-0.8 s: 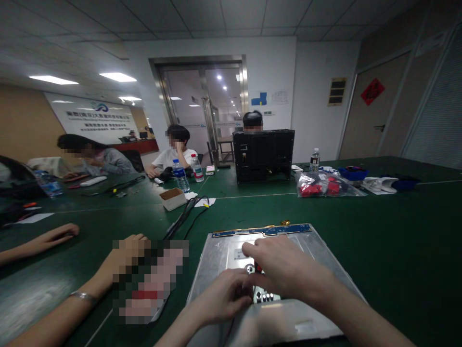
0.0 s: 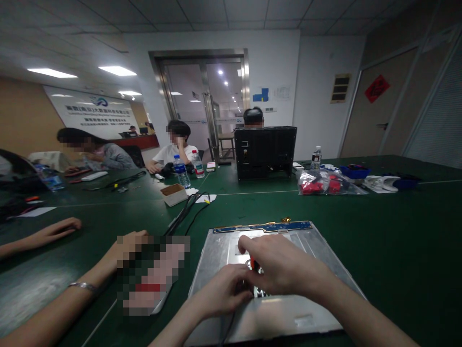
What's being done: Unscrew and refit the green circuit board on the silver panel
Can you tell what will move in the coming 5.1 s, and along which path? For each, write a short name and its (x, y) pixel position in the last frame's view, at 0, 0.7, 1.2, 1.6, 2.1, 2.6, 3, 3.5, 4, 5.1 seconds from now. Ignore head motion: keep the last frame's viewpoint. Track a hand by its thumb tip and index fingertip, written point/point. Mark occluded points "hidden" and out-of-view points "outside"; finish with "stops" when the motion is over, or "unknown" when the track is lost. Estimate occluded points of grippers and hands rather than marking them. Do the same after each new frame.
right hand: (248, 274)/(244, 258) (252, 272)/(250, 254) (255, 274)/(250, 252) (258, 266)/(252, 252) (247, 270)/(249, 255) (248, 278)/(252, 260) (255, 272)/(251, 255) (257, 269)/(248, 251) (251, 261)/(249, 254) (259, 268)/(252, 255)

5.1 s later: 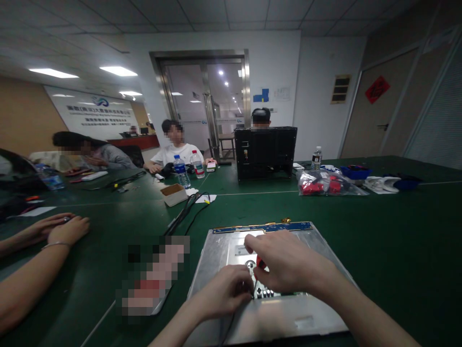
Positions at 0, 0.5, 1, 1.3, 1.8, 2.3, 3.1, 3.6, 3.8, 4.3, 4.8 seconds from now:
right hand: (259, 268)/(252, 255) (248, 261)/(259, 259) (253, 273)/(252, 257) (246, 267)/(255, 254) (252, 271)/(247, 256) (257, 276)/(248, 258) (250, 269)/(248, 257) (254, 270)/(249, 257) (250, 273)/(248, 258) (250, 267)/(253, 259) (257, 270)/(249, 257)

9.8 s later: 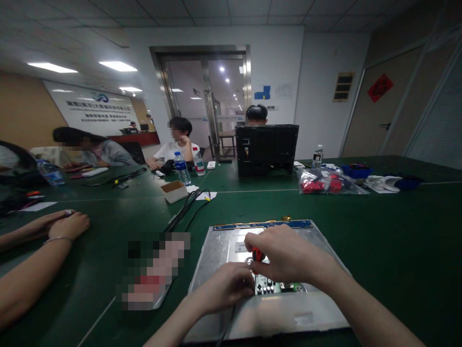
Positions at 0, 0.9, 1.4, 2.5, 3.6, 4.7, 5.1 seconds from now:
orange and black screwdriver: (257, 255) (257, 256) (257, 255) (256, 254) (261, 243) (255, 253) (255, 256)
right hand: (253, 267)/(253, 255) (252, 268)/(253, 257) (249, 270)/(254, 258) (249, 265)/(250, 252) (253, 255)/(257, 243) (247, 265)/(251, 254) (251, 270)/(250, 257)

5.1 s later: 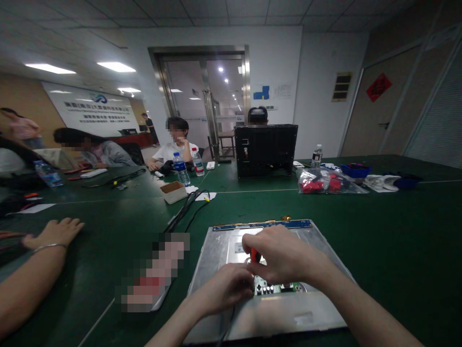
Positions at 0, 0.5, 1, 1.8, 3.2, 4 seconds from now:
orange and black screwdriver: (255, 256) (258, 250) (286, 223) (302, 234) (303, 228) (312, 224)
left hand: (246, 294)/(254, 297) (247, 294)/(253, 297) (239, 261)/(239, 264) (245, 244)/(248, 246) (289, 260)/(287, 259) (288, 259)/(288, 260)
right hand: (250, 270)/(249, 257) (253, 263)/(252, 251) (282, 227)/(289, 223) (302, 228)/(306, 233) (305, 224)/(308, 229) (305, 226)/(310, 225)

